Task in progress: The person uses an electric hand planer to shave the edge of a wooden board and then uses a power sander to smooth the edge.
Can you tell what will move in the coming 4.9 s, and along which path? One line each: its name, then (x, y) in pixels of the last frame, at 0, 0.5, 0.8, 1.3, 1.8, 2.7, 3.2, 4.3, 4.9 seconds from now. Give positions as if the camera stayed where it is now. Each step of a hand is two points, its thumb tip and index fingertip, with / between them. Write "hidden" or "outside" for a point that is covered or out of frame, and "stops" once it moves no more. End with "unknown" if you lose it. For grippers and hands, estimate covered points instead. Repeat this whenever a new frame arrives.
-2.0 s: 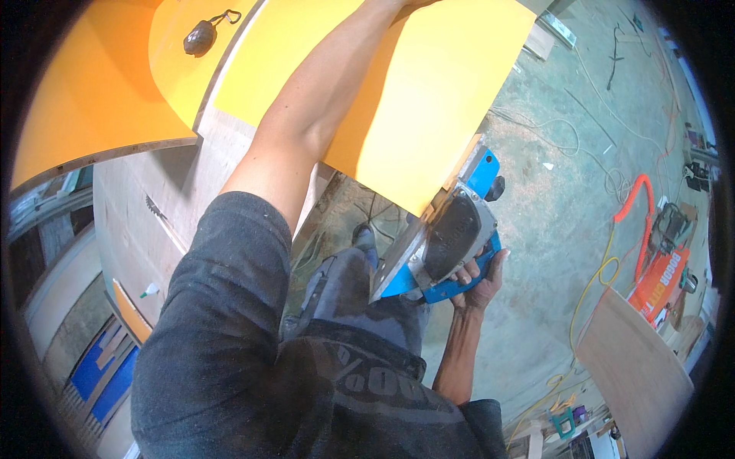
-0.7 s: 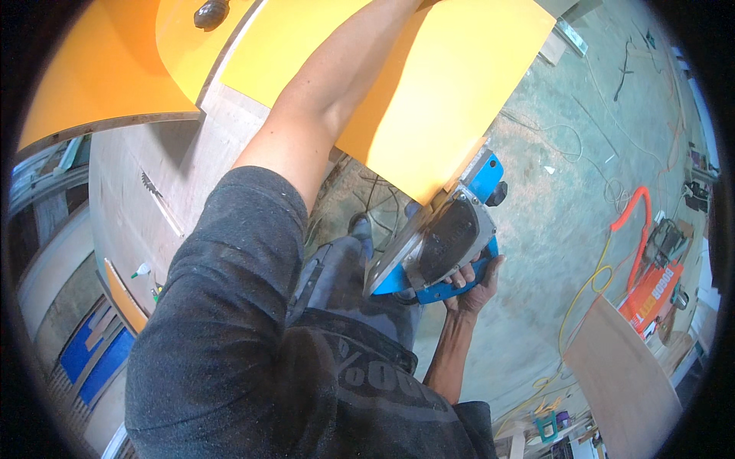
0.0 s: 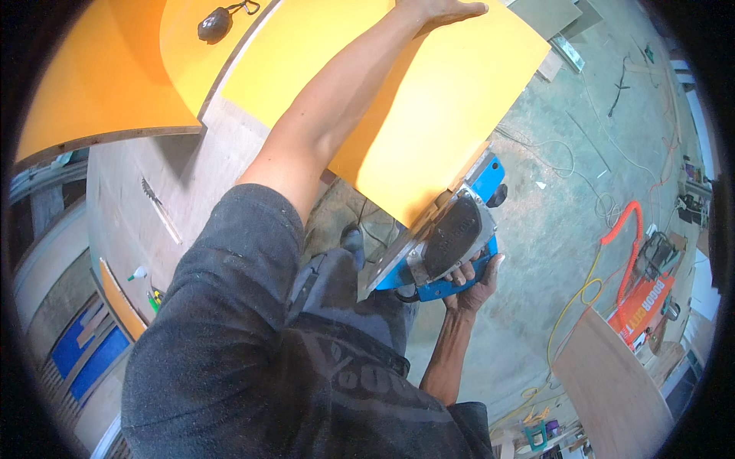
blue electric hand planer: (450, 235) (451, 232) (452, 232) (454, 227) (456, 227) (461, 222) (467, 222) (472, 217) (474, 214)
yellow laminated wooden board: (388, 86) (379, 91) (374, 95) (366, 99) (361, 107) (342, 119) (335, 132) (318, 157) (313, 168)
left hand: (480, 7)/outside (475, 9)/outside (475, 12)/outside (469, 14)/outside (458, 22)/outside (434, 45)/outside (423, 61)/(405, 9) (386, 106)/(370, 50) (371, 127)/(359, 73)
right hand: (503, 255)/(477, 253) (507, 253)/(478, 251) (505, 253)/(478, 251) (508, 252)/(480, 248) (510, 251)/(482, 248) (517, 250)/(488, 247) (520, 249)/(490, 246) (527, 245)/(497, 240) (529, 244)/(499, 239)

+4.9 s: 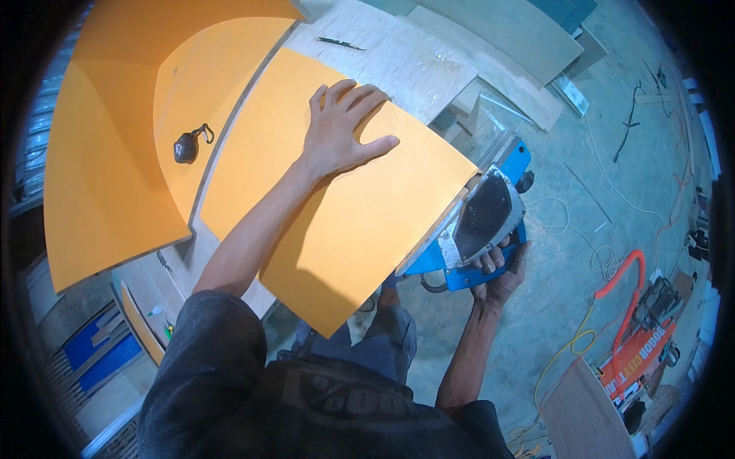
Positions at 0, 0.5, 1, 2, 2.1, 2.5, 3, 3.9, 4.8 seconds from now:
blue electric hand planer: (480, 221) (482, 217) (478, 221) (486, 215) (487, 218) (482, 258) (475, 368) (401, 412) (207, 346)
left hand: (392, 142)/(383, 96) (387, 149)/(378, 104) (393, 137)/(385, 93) (390, 148)/(382, 103) (392, 147)/(384, 103) (391, 138)/(386, 97) (425, 241)/(427, 200) (322, 367)/(326, 356) (249, 390)/(250, 385)
right hand: (532, 243)/(505, 240) (533, 241)/(508, 237) (533, 243)/(506, 234) (537, 238)/(512, 233) (536, 238)/(511, 234) (528, 276)/(507, 274) (499, 370)/(488, 374) (390, 417)/(404, 411) (187, 351)/(203, 342)

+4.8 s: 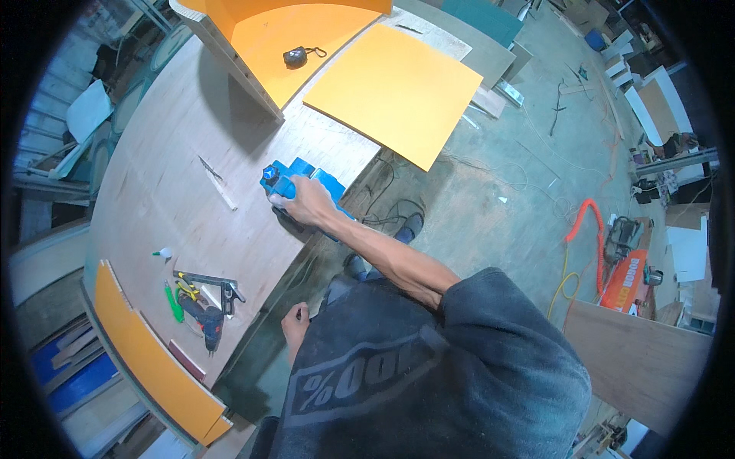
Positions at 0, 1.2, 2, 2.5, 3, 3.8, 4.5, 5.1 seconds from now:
blue electric hand planer: (302, 192) (297, 154) stops
yellow laminated wooden board: (396, 92) (388, 91) (577, 69) (573, 69) (563, 6) outside outside outside
left hand: (304, 305)/(303, 303) (370, 152)/(361, 153) (524, 6)/(505, 20) (537, 47)/(539, 52) outside outside outside outside
right hand: (273, 199)/(292, 193) (425, 131)/(422, 126) (611, 111)/(604, 97) (614, 82)/(605, 72) (597, 19)/(592, 12) outside outside outside

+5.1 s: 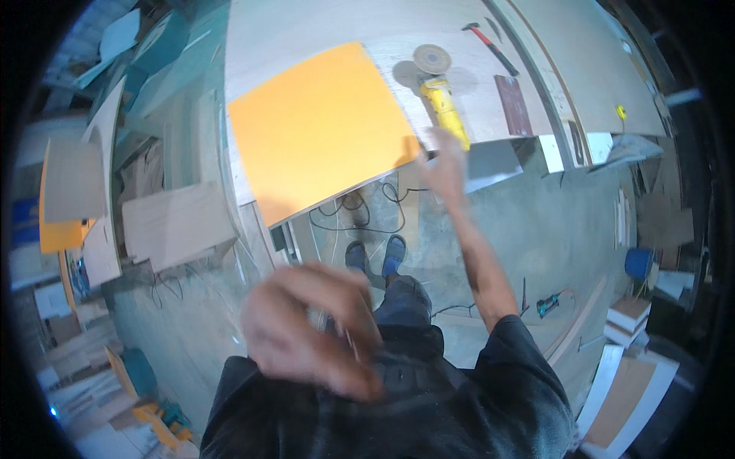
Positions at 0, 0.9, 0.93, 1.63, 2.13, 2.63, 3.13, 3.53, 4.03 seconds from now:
yellow laminated wooden board: (319, 129) (319, 129) (319, 129) (319, 129) (319, 129) (319, 129) (319, 129) (324, 114) (322, 111)
yellow angle grinder with sanding disc: (442, 106) (453, 104) (453, 105) (453, 108) (387, 252) (395, 271) (413, 252) (383, 231) (313, 230)
left hand: (346, 378)/(364, 380) outside/(614, 421) (543, 403)/(605, 352) (391, 221)/(390, 222) (397, 289)/(393, 282) (392, 300)/(391, 303) (344, 217)/(339, 210) (280, 160)/(266, 134) (282, 160)/(275, 130)
right hand: (419, 152)/(427, 129) (467, 162)/(471, 150) (469, 164)/(473, 152) (449, 117)/(454, 116) (411, 251)/(399, 240) (421, 260)/(405, 251) (429, 241)/(437, 227) (379, 231)/(407, 217) (306, 237)/(317, 235)

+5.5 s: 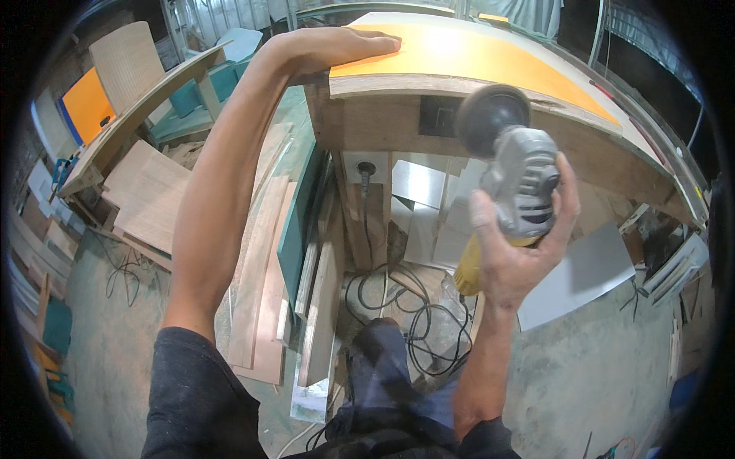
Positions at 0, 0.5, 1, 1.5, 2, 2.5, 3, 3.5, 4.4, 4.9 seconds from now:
yellow laminated wooden board: (459, 60) (478, 65) (477, 65) (479, 68) (482, 64) (486, 67) (487, 69) (460, 65) (483, 57) (483, 59)
yellow angle grinder with sanding disc: (511, 189) (472, 182) (576, 196) (568, 181) (614, 193) (619, 189) (626, 198) (576, 201) (445, 177) (448, 167)
left hand: (402, 50)/(388, 42) (459, 59)/(446, 45) (458, 63)/(441, 43) (506, 71)/(483, 51) (506, 71)/(490, 53) (499, 70)/(483, 53) (497, 66)/(485, 54) (396, 48)/(385, 37) (414, 45)/(400, 39) (411, 46)/(407, 40)
right hand: (479, 203)/(554, 156) (436, 208)/(511, 154) (546, 203)/(603, 172) (536, 201)/(597, 163) (590, 198)/(632, 174) (598, 198)/(637, 174) (615, 200)/(647, 183) (548, 220)/(602, 160) (406, 195)/(475, 106) (415, 185)/(476, 97)

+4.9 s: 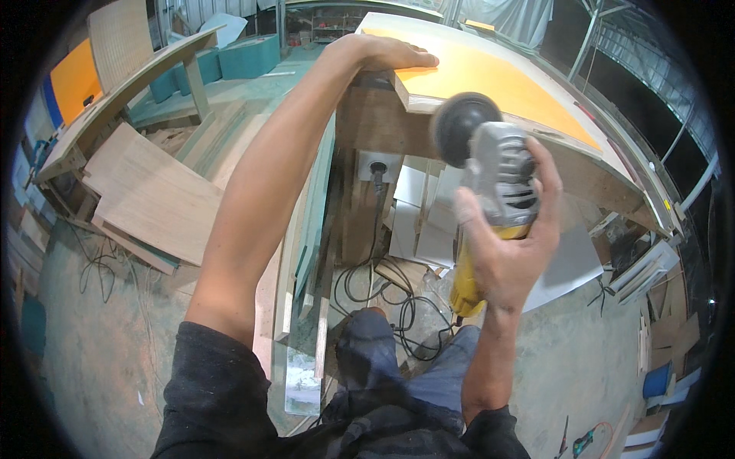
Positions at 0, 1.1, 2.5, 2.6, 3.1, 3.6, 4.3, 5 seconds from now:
yellow laminated wooden board: (488, 78) (487, 80) (496, 87) (491, 84) (491, 88) (488, 89) (498, 95) (540, 102)
yellow angle grinder with sanding disc: (496, 186) (549, 202) (567, 196) (531, 183) (591, 197) (569, 190) (589, 189) (618, 244)
left hand: (437, 62)/(426, 53) (435, 62)/(416, 51) (456, 78)/(447, 64) (451, 77)/(441, 64) (449, 77)/(438, 65) (511, 93)/(489, 73) (536, 107)/(515, 81) (547, 138)/(540, 107)
right hand: (467, 196)/(524, 139) (532, 199)/(577, 160) (547, 202)/(585, 161) (512, 207)/(558, 153) (577, 199)/(607, 172) (552, 205)/(586, 169) (575, 203)/(604, 171) (609, 248)/(631, 229)

